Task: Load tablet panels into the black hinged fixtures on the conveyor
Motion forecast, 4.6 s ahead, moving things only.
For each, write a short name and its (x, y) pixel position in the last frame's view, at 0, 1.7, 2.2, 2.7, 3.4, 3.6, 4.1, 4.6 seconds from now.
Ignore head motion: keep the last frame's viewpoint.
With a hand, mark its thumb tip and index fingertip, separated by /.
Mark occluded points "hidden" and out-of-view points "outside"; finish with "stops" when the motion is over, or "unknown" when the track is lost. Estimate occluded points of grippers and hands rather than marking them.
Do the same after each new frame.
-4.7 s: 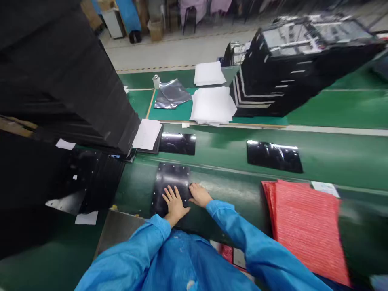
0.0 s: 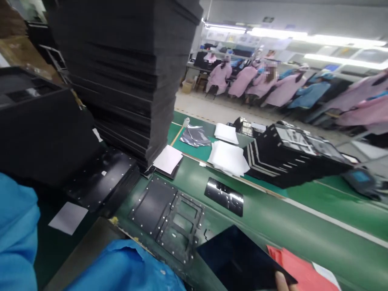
black hinged fixture: (167, 218) (167, 218) (167, 218) (165, 217) (170, 210) (168, 215) stops
glossy black tablet panel: hidden hidden (186, 221) (187, 220) (188, 218) (188, 230) (183, 226) (186, 228)

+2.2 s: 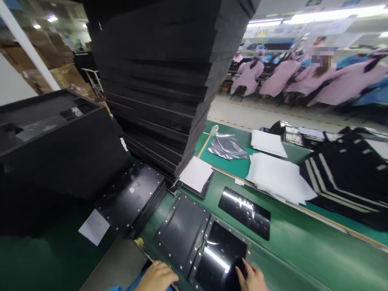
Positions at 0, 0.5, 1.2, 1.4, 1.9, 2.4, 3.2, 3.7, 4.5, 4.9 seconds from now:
black hinged fixture: (194, 241) (193, 248) (201, 241) (198, 247) (194, 244) (195, 242) (232, 282) (231, 263) hidden hidden
black hinged fixture: (130, 196) (130, 196) (130, 196) (130, 196) (130, 196) (130, 196) (130, 196) (139, 197) (224, 274) (223, 265)
glossy black tablet panel: (221, 259) (223, 257) (226, 255) (226, 274) (218, 264) (219, 264) hidden hidden hidden hidden
left hand: outside/(177, 282) (197, 279)/(195, 247) (219, 221)/(215, 209) (218, 260)/(217, 240) outside (177, 224)/(174, 211) outside (128, 186)/(122, 179) (211, 245)/(209, 245) outside/(233, 264)

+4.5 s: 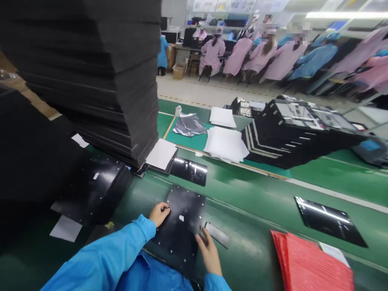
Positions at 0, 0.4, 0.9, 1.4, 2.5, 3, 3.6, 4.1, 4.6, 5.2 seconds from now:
black hinged fixture: (180, 226) (183, 221) (185, 223) (174, 225) (149, 211) (149, 211) (149, 211) (158, 208) (170, 212) (173, 213)
glossy black tablet panel: (189, 171) (189, 171) (189, 171) (189, 171) hidden hidden (184, 221) stops
small flat dark pry tool: (218, 235) (209, 234) (211, 229) (225, 229) stops
left hand: (170, 209)/(169, 209) (202, 251)/(191, 218) (194, 250)/(189, 213) (153, 213)/(155, 194) outside outside (136, 268)/(142, 263) (163, 243)/(162, 217) (173, 212)/(170, 197) (179, 222)/(178, 208)
right hand: (199, 234)/(199, 229) (208, 237)/(210, 229) (213, 234)/(209, 220) (205, 220)/(194, 221) unknown

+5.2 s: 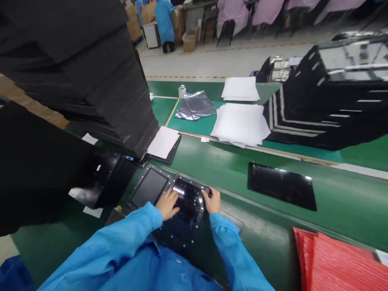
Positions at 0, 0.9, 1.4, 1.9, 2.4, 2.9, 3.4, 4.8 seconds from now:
black hinged fixture: (165, 202) (155, 198) (160, 208) (181, 218) (181, 216) (181, 208) (163, 202) hidden
black hinged fixture: (95, 175) (95, 175) (95, 175) (95, 175) (95, 175) (101, 176) (129, 201) (182, 206)
glossy black tablet panel: (183, 210) (182, 206) (176, 204) hidden hidden hidden hidden hidden
small flat dark pry tool: (233, 221) (233, 221) (233, 221) (233, 221) (233, 221) (233, 221) (233, 221) (218, 222)
left hand: (177, 210)/(177, 197) (144, 190)/(147, 183) (149, 225)/(157, 212) (159, 238)/(162, 215) (155, 232)/(158, 227) (91, 168)/(89, 164) (111, 193)/(113, 185) (192, 237)/(191, 204)
right hand: (202, 190)/(204, 186) (179, 235)/(177, 220) (169, 220)/(171, 218) (202, 223)/(201, 220) (202, 187)/(204, 188) (158, 197)/(165, 191) (137, 192)/(142, 192) (215, 227)/(213, 212)

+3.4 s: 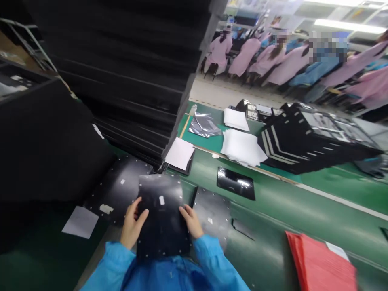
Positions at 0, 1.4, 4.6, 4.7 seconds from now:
black hinged fixture: (162, 217) (213, 221) (189, 215) (189, 215)
glossy black tablet panel: (236, 183) (236, 183) (204, 221) (203, 222)
small flat dark pry tool: (244, 230) (239, 235) (255, 239) (255, 239)
left hand: (146, 208)/(141, 198) (234, 254)/(225, 218) (176, 268)/(179, 260) (176, 267)/(179, 258)
right hand: (179, 208)/(176, 206) (243, 241)/(238, 226) (224, 206)/(223, 204) (224, 206)/(223, 204)

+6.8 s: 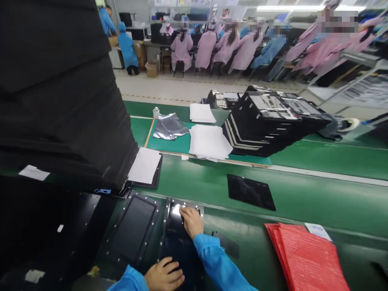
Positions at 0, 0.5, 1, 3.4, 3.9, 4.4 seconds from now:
black hinged fixture: (155, 238) (145, 238) (162, 273) outside outside hidden
black hinged fixture: (56, 238) hidden hidden hidden (151, 237) (171, 227)
left hand: (176, 285)/(187, 283) (132, 223)/(132, 210) (144, 254)/(151, 247) unknown
right hand: (185, 217)/(175, 210) (176, 287)/(173, 260) (169, 259)/(165, 257) (103, 241)/(118, 220) (168, 249)/(173, 241) (226, 249)/(236, 229)

